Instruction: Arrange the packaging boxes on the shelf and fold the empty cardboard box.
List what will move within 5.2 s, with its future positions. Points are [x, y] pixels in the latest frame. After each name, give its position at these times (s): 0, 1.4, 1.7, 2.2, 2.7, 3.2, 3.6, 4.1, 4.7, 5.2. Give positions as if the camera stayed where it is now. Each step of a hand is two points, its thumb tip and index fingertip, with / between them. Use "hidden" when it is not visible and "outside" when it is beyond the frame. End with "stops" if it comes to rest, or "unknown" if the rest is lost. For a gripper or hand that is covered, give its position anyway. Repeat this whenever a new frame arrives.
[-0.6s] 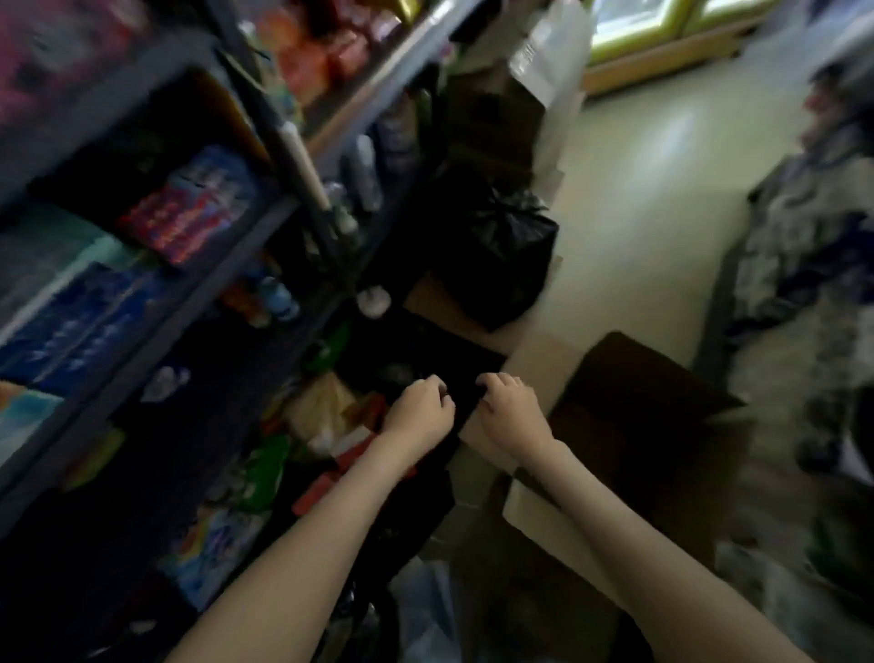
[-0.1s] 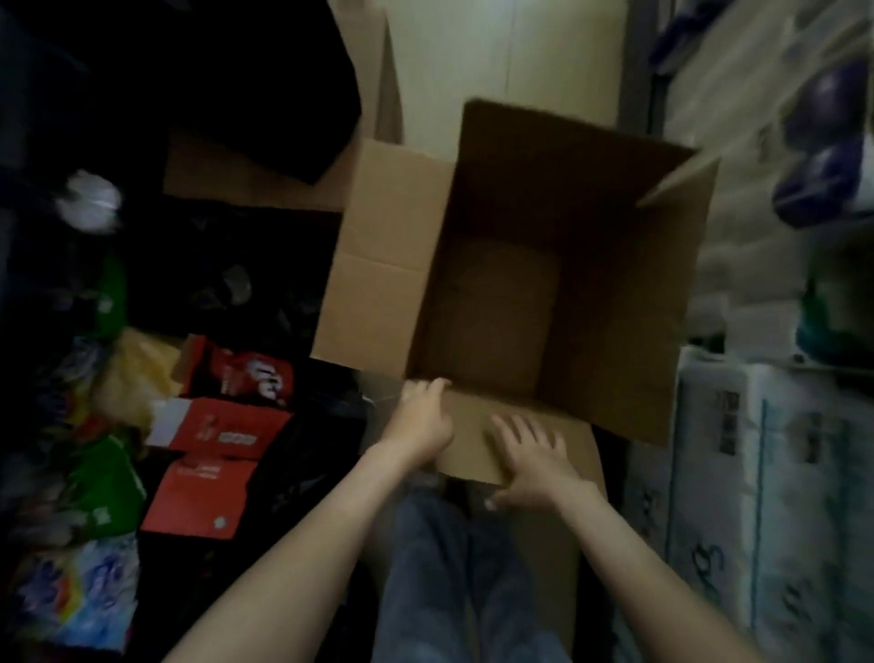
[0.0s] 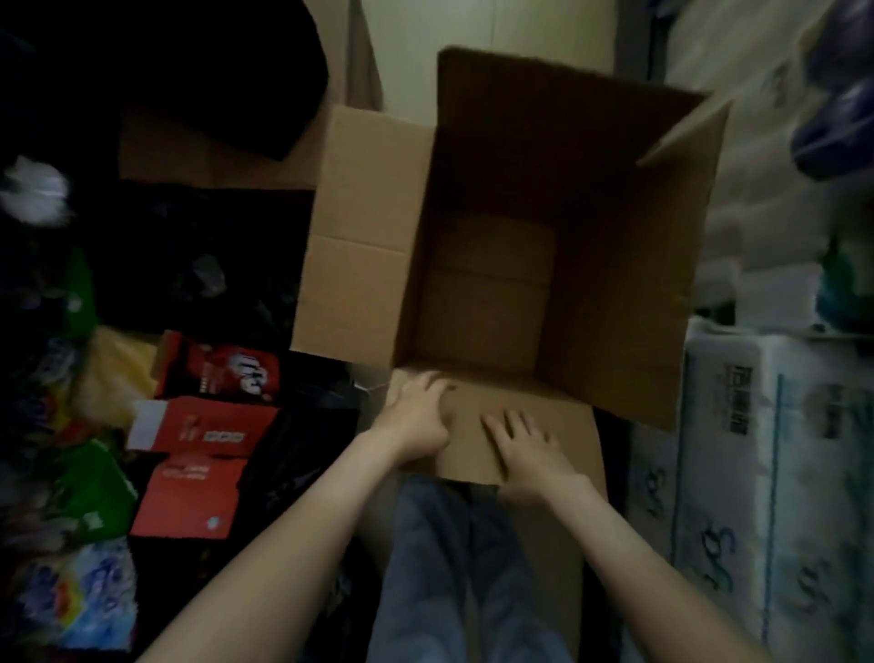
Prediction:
brown cardboard box with red lettering: [508, 273] [544, 338] [540, 348] [537, 348] [522, 342] [526, 339] [548, 350] [541, 346] hidden hidden
left hand: [439, 426]/[449, 378] [498, 411]/[483, 320] [487, 479]/[509, 371] [472, 390]/[494, 314] [470, 362]/[472, 306] [356, 341]/[321, 353] [505, 388]/[442, 334] [486, 373]/[395, 344] unknown
right hand: [491, 491]/[482, 410] [520, 360]/[548, 312] [509, 371]/[539, 309] [527, 351]/[543, 320] [569, 354]/[621, 302] [530, 402]/[534, 336] [541, 400]/[636, 379] [553, 390]/[666, 353] unknown

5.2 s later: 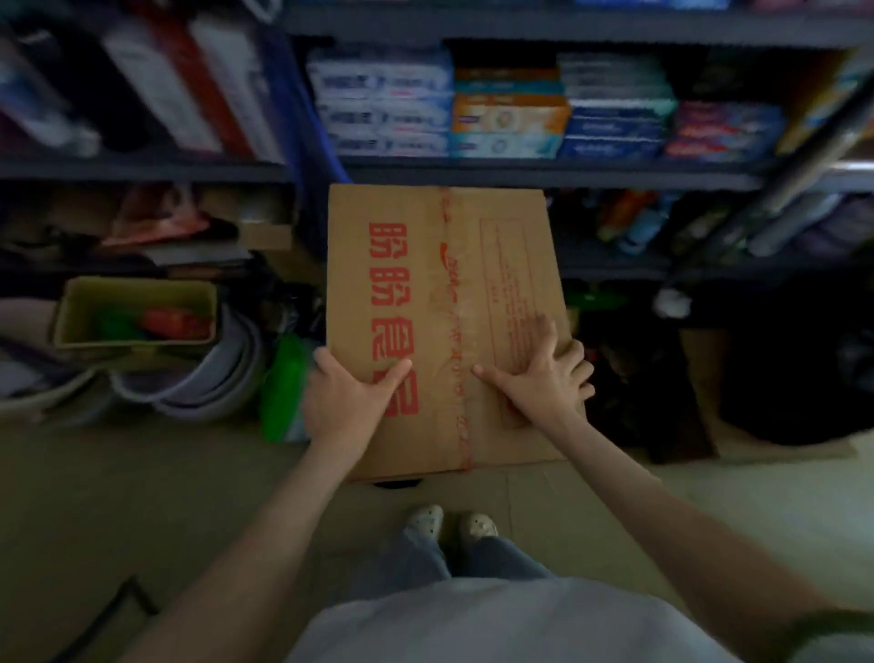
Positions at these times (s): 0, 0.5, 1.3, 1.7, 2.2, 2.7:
brown cardboard box with red lettering: [448, 331] [255, 410] outside outside outside outside
left hand: [407, 359]/[331, 351] [224, 462]/[135, 522] outside outside outside outside
right hand: [474, 361]/[548, 311] [298, 412]/[335, 325] outside outside outside outside

